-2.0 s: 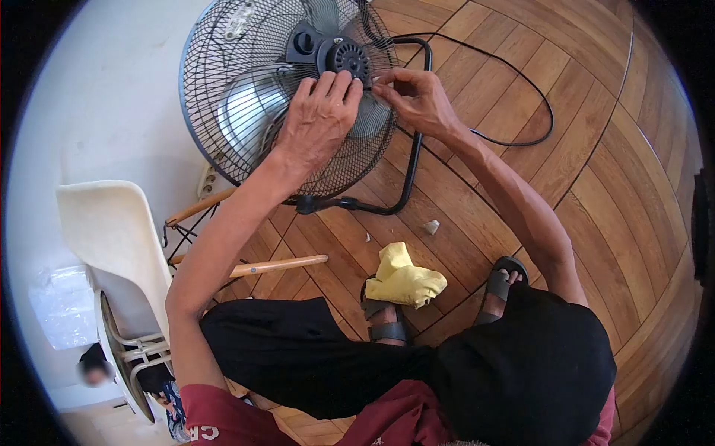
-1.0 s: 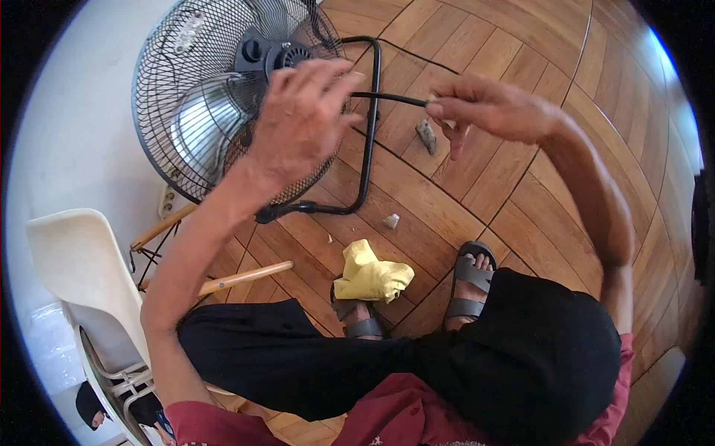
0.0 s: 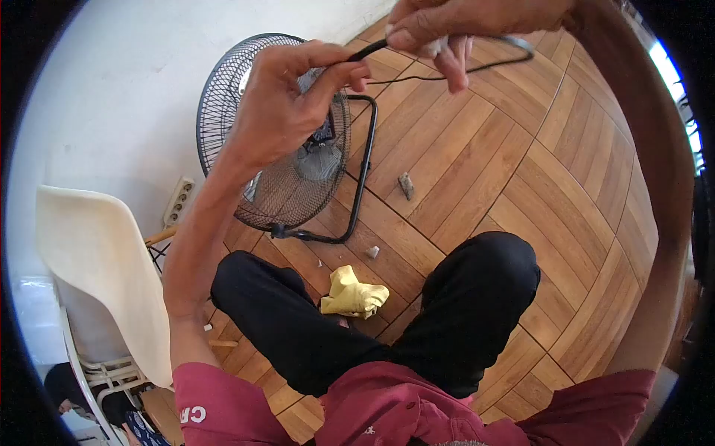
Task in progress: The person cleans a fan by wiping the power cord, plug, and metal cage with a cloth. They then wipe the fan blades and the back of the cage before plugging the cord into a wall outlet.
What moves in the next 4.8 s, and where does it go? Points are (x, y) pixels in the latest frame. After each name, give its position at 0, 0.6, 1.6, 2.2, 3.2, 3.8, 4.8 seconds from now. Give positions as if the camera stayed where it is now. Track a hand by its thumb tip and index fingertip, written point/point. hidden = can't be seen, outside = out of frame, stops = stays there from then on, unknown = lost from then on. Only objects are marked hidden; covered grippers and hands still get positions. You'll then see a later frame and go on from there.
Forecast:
black power cord with plug: (516, 43) outside hidden hidden (164, 218) (197, 25) (163, 118)
small grey wipe: (430, 45) hidden hidden hidden outside outside (443, 27)
left hand: (353, 71)/(372, 68) (343, 12)/outside unknown

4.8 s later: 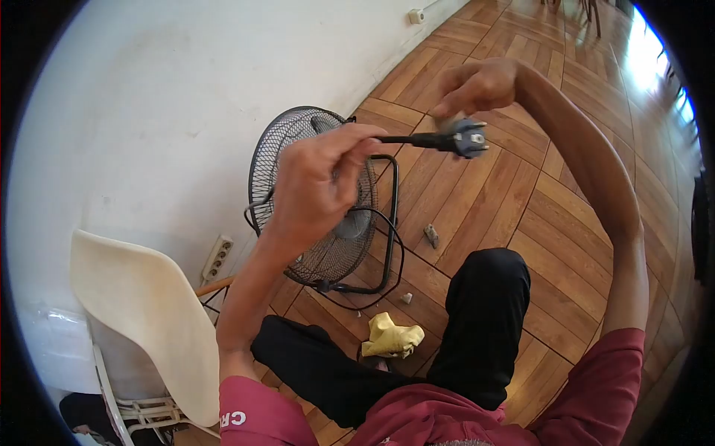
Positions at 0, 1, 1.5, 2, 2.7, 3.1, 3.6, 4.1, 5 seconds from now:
black power cord with plug: (255, 206) (270, 270) (286, 266) (290, 276) (344, 294) (345, 291) (351, 291) (358, 291) (371, 287)
small grey wipe: (452, 124) (185, 76) (251, 98) (270, 83) (287, 145) (304, 122) (287, 126) (287, 127) (324, 101)
left hand: (367, 144)/(372, 134) (221, 158)/(238, 165) (244, 155)/(265, 165) (247, 164)/(261, 184) (239, 168)/(268, 177) (250, 161)/(254, 164) (262, 170)/(271, 178) (243, 165)/(275, 181) (267, 163)/(297, 179)
right hand: (437, 106)/(438, 133) (196, 106)/(161, 98) (270, 131)/(241, 117) (264, 116)/(243, 90) (291, 159)/(275, 133) (305, 153)/(291, 132) (289, 164)/(269, 143) (298, 176)/(275, 152) (322, 151)/(310, 128)

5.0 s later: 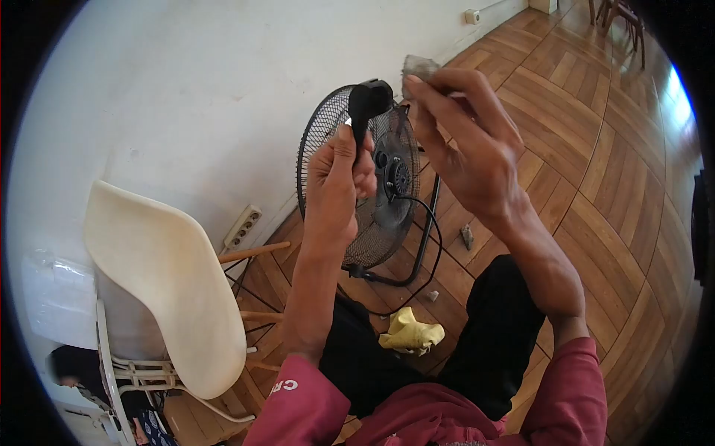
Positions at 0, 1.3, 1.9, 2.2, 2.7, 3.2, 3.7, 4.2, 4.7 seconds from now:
black power cord with plug: (433, 275) (438, 278) (454, 264) (392, 267) (375, 265) (394, 330) (370, 316) (384, 309) (394, 259)
small grey wipe: (418, 74) (415, 121) (570, 242) (584, 258) stops
yellow cloth: (410, 333) (410, 333) (410, 333) (410, 333) (520, 259) (468, 26) (418, 45) (435, 77) (440, 79)
left hand: (342, 126)/(371, 149) (396, 134)/(412, 129) (589, 169)/(588, 177) (538, 179)/(540, 187) (431, 87)/(431, 68) (381, 70)/(381, 52) (328, 67)/(343, 50) (340, 59)/(362, 59) (360, 70)/(378, 59)
right hand: (413, 123)/(408, 94) (426, 144)/(417, 123) (559, 284)/(558, 283) (487, 303)/(483, 294) (533, 247)/(527, 246) (533, 21)/(499, 16) (429, 20)/(415, 12) (442, 105)/(439, 68) (445, 105)/(437, 79)

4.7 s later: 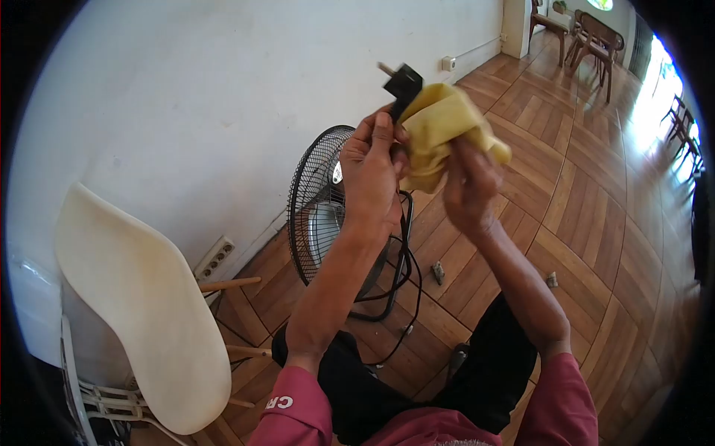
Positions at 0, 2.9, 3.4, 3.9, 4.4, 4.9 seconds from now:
black power cord with plug: (402, 284) (480, 278) (556, 222) (520, 243) (336, 276) (288, 345)
yellow cloth: (447, 132) (446, 236) (405, 180) (349, 113) (480, 308) (364, 316)
left hand: (384, 116)/(398, 108) (131, 4)/outside (72, 153)/(89, 132) (272, 376)/(269, 305) unknown
right hand: (449, 153)/(445, 131) (471, 170)/(454, 173) (495, 157)/(488, 151) (417, 284)/(397, 240) (472, 293)/(437, 279) unknown

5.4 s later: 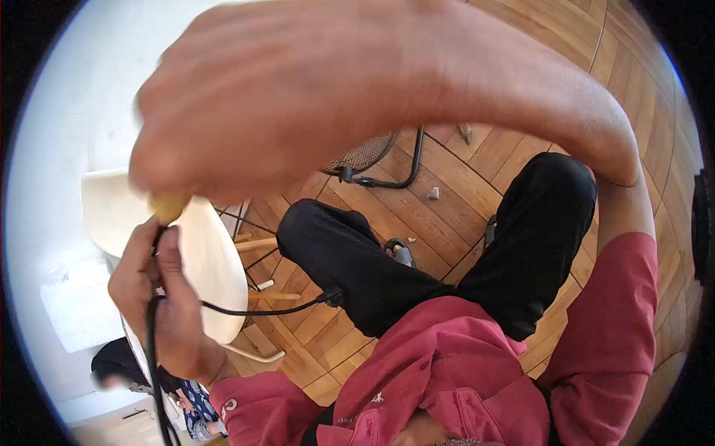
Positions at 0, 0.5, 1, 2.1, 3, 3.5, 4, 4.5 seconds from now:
black power cord with plug: (152, 323) (186, 212) (174, 217) (268, 292) (343, 298) (336, 318) (257, 228) (343, 335)
yellow cloth: (168, 206) (367, 33) (324, 129) (421, 79) (417, 121) (469, 90) (462, 129) (535, 92)
left hand: (166, 229)/(161, 221) (99, 295)/(114, 298) (77, 292)/(82, 283) (166, 377)/(159, 378) (209, 416)/(189, 387) (176, 366)/(177, 356) (93, 309)/(109, 299) (166, 324)/(165, 323)
right hand: (204, 199)/(189, 168) (384, 29)/(363, 27) (362, 144)/(326, 124) (449, 103)/(440, 88) (403, 105)/(392, 97) (459, 65)/(444, 58) (464, 125)/(445, 115) (558, 88)/(552, 91)

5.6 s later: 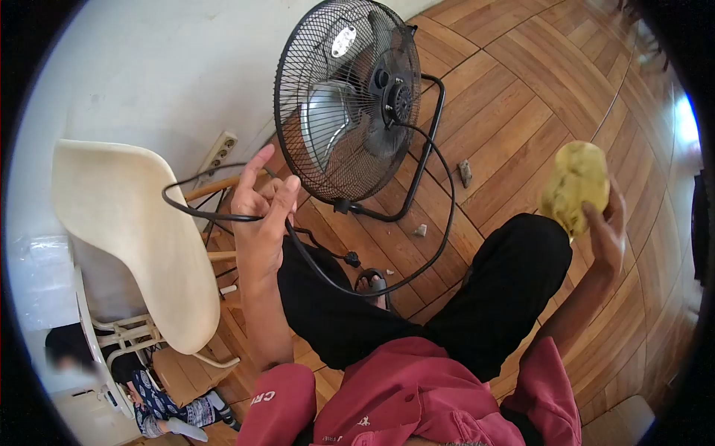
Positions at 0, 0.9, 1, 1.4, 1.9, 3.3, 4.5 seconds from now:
black power cord with plug: (324, 281) (324, 247) (324, 244) (335, 248) (333, 246) (328, 254) (235, 182)
yellow cloth: (575, 185) (308, 54) (301, 84) (328, 41) (442, 28) (377, 68) (336, 195)
left hand: (283, 173)/(281, 152) (284, 150)/(276, 148) (285, 150)/(275, 149) (283, 150)/(283, 154) (285, 149)/(288, 159) (283, 152)/(283, 152) (261, 174)/(263, 166)
right hand: (592, 199)/(599, 171) (299, 81)/(300, 40) (313, 92)/(301, 53) (346, 47)/(347, 17) (432, 34)/(434, 27) (359, 108)/(359, 74) (341, 219)/(323, 200)

